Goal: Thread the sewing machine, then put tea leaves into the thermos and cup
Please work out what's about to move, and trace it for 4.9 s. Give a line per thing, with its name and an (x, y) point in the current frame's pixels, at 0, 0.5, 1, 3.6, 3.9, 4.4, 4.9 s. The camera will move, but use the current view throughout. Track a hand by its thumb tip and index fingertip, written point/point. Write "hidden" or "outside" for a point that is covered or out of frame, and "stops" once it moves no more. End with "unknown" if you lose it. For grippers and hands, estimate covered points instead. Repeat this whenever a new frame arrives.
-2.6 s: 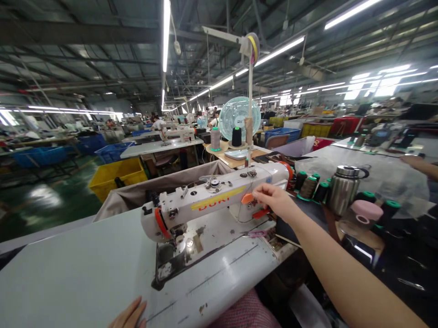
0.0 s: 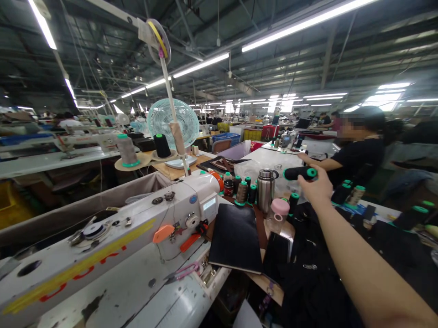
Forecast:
black thread spool with green core: (300, 173) (304, 233) outside (106, 159) (108, 139) (120, 151) (126, 152)
grey thread spool with green core: (127, 150) (127, 150) (127, 150) hidden hidden hidden (54, 134)
right hand: (300, 178)/(310, 169) (351, 271)/(344, 209) unknown

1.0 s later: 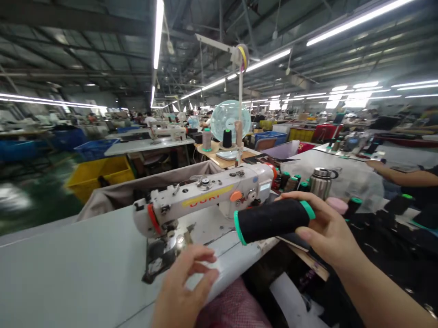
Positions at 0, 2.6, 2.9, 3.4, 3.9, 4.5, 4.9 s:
black thread spool with green core: (274, 220) (200, 143) (204, 130) (206, 138) stops
grey thread spool with green core: (207, 139) hidden hidden hidden (215, 124) (231, 213) (207, 263)
right hand: (295, 228)/(289, 198) (186, 135)/(191, 133) (188, 124)/(195, 120) (195, 128)/(201, 123) (212, 108)/(215, 91) (218, 183)/(204, 189) (188, 269)/(192, 245)

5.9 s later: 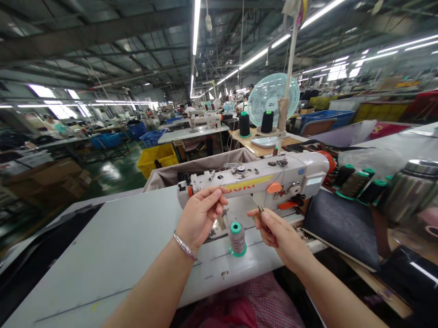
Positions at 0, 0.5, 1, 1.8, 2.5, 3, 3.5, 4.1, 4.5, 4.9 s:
pink thread snips: (262, 213) (233, 223) (249, 214) hidden hidden hidden (282, 211) (291, 203) hidden hidden
left hand: (223, 192)/(227, 192) (217, 189)/(222, 189) (222, 189)/(227, 189) (231, 194)/(231, 190) (234, 190)/(231, 193) (235, 196)/(237, 198) (241, 188)/(249, 194) (252, 195)/(251, 203) (242, 187)/(239, 195) (243, 189)/(240, 197)
right hand: (265, 214)/(253, 215) (225, 223)/(233, 232) (230, 218)/(229, 218) (239, 200)/(232, 201) (247, 199)/(240, 196) (245, 199)/(242, 199) (260, 209)/(259, 212) (271, 207)/(270, 212) (259, 207)/(252, 219) (251, 210)/(255, 225)

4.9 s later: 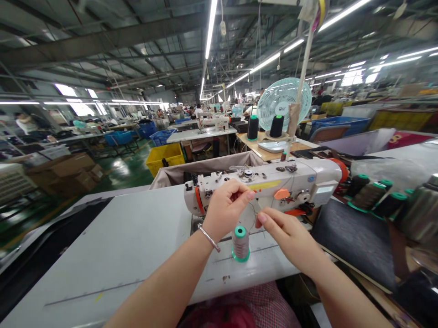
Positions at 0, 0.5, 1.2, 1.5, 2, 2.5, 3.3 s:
grey thread spool with green core: (240, 243) (240, 243) (239, 242) (232, 245) (218, 239) (211, 239) (204, 240)
left hand: (253, 194)/(250, 201) (256, 196)/(252, 203) (247, 252)/(240, 238) (230, 242)/(234, 239) (221, 241)/(221, 232) (218, 239)/(215, 229) (207, 243)/(208, 235)
right hand: (260, 216)/(263, 231) (253, 219)/(263, 222) (271, 234)/(271, 228) (266, 251)/(244, 243) (249, 293)/(238, 287) (219, 324)/(213, 324) (234, 287)/(225, 287)

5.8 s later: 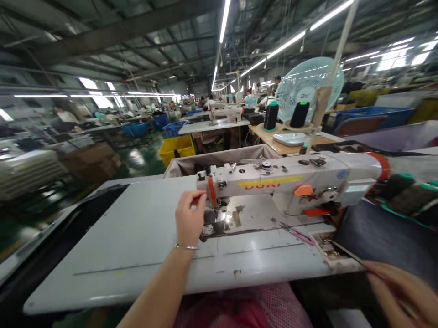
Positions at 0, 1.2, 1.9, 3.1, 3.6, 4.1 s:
left hand: (205, 197)/(206, 195) (200, 188)/(202, 192) (190, 195)/(192, 199) unknown
right hand: (344, 267)/(340, 253) (256, 164)/(261, 168) (250, 205)/(248, 192) (185, 194)/(185, 187) unknown

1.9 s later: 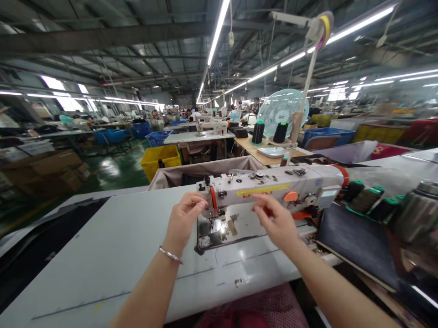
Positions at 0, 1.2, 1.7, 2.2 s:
right hand: (257, 210)/(253, 199) (202, 203)/(198, 196) unknown

